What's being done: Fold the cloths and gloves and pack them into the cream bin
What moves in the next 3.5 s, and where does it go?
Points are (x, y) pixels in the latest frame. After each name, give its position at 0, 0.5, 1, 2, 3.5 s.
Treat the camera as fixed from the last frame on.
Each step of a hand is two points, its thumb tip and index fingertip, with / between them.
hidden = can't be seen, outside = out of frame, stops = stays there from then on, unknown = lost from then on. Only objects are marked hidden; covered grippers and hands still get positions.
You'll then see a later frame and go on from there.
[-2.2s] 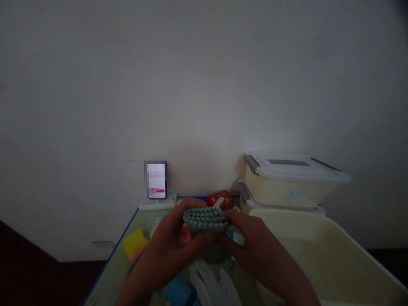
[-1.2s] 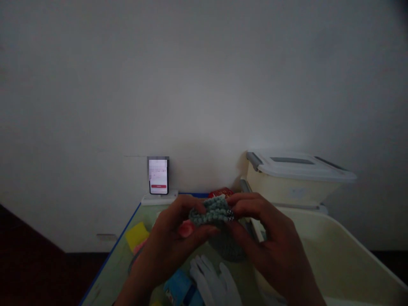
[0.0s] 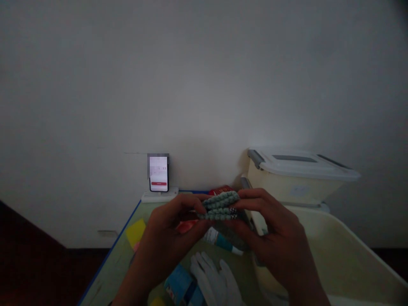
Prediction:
green textured cloth: (219, 208) (224, 223) (212, 237) (201, 219) (203, 223)
left hand: (209, 221)/(203, 215) (209, 221)/(203, 215) (197, 206)/(191, 206) (186, 195)/(173, 198) (196, 195)/(193, 191)
right hand: (229, 217)/(232, 211) (233, 217)/(234, 216) (218, 238)/(220, 223) (221, 230)/(223, 219) (220, 241)/(216, 209)

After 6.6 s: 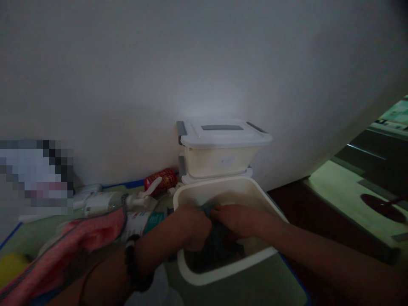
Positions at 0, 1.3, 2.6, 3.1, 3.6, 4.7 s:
green textured cloth: (215, 238) (207, 235) (215, 233) stops
pink cloth with gray trim: (73, 245) (73, 245) (73, 245) (44, 289) (105, 236) (52, 277)
left hand: (199, 239)/(200, 245) (169, 235)/(176, 205) (156, 243)/(159, 206) (84, 257)/(101, 227) (101, 249)/(114, 218) (70, 254)/(72, 257)

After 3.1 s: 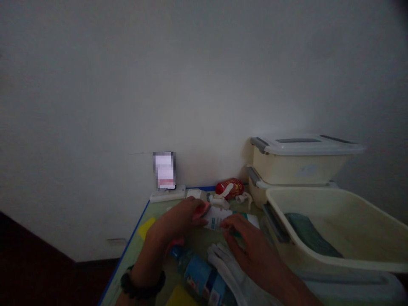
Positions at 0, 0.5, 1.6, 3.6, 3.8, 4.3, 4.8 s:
pink cloth with gray trim: (177, 240) (196, 220) (194, 225) (173, 217) (179, 233) (188, 253) (188, 253)
white fabric glove: (235, 274) (235, 274) (235, 274) hidden (241, 232) (240, 227) (231, 213)
left hand: (205, 222)/(206, 208) (201, 227)/(204, 207) (209, 212)/(207, 216) (174, 178)/(182, 180) (194, 198)/(198, 202) (226, 226)/(229, 205) (213, 188)/(203, 186)
right hand: (227, 235)/(220, 233) (232, 235)/(223, 219) (233, 233)/(223, 216) unknown

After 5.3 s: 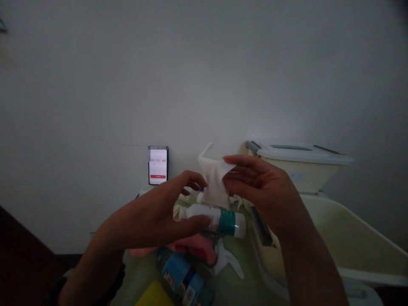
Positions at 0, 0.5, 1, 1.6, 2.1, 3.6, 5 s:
white fabric glove: (215, 180) (212, 204) (194, 199) (207, 207) (204, 203) (197, 228) (203, 244)
left hand: (205, 218)/(206, 189) (216, 246)/(213, 192) (193, 179)/(192, 178) (199, 186)/(196, 188) (198, 185)/(198, 181) (196, 203)/(196, 202) (172, 200)/(159, 195)
right hand: (225, 183)/(224, 162) (218, 176)/(225, 180) (212, 191)/(216, 176) (218, 178)/(223, 176) (222, 180)/(218, 170) (214, 208)/(215, 211) (241, 201)/(237, 220)

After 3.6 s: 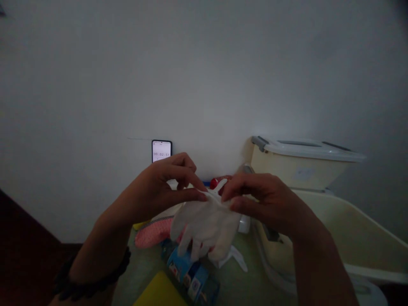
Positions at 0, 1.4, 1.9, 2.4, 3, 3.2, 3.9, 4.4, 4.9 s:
white fabric glove: (205, 223) (217, 240) (219, 224) (206, 231) (214, 211) (207, 212) (216, 219) (212, 217) (194, 215)
left hand: (203, 197)/(203, 196) (182, 193)/(166, 188) (204, 199)/(197, 199) (207, 209)/(193, 205) (208, 192)/(198, 183) (213, 189)/(203, 172) (200, 187)/(200, 185) (200, 195)/(201, 192) (200, 189)/(187, 190)
right hand: (223, 203)/(223, 205) (258, 195)/(251, 215) (255, 198)/(253, 201) (231, 212)/(249, 211) (232, 190)/(227, 182) (232, 198)/(218, 190) (237, 196)/(229, 187) (227, 194)/(221, 186) (223, 197)/(226, 205)

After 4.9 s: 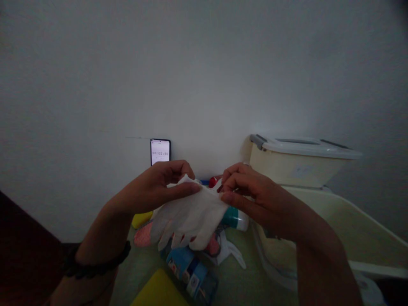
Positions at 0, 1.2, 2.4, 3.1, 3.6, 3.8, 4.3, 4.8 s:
white fabric glove: (193, 212) (210, 211) (209, 225) (219, 212) (227, 197) (229, 196) (230, 188) (234, 186)
left hand: (199, 187)/(186, 188) (212, 185)/(207, 183) (213, 207)/(208, 188) (223, 205)/(214, 179) (210, 229)/(214, 213) (205, 242)/(208, 229) (202, 248)/(207, 229) (207, 236)/(215, 219)
right hand: (221, 195)/(225, 202) (214, 186)/(216, 185) (217, 201)/(211, 202) (229, 171)/(228, 172) (256, 148)/(258, 148) (258, 147)/(261, 148) (264, 145)/(266, 145) (263, 145)/(266, 146)

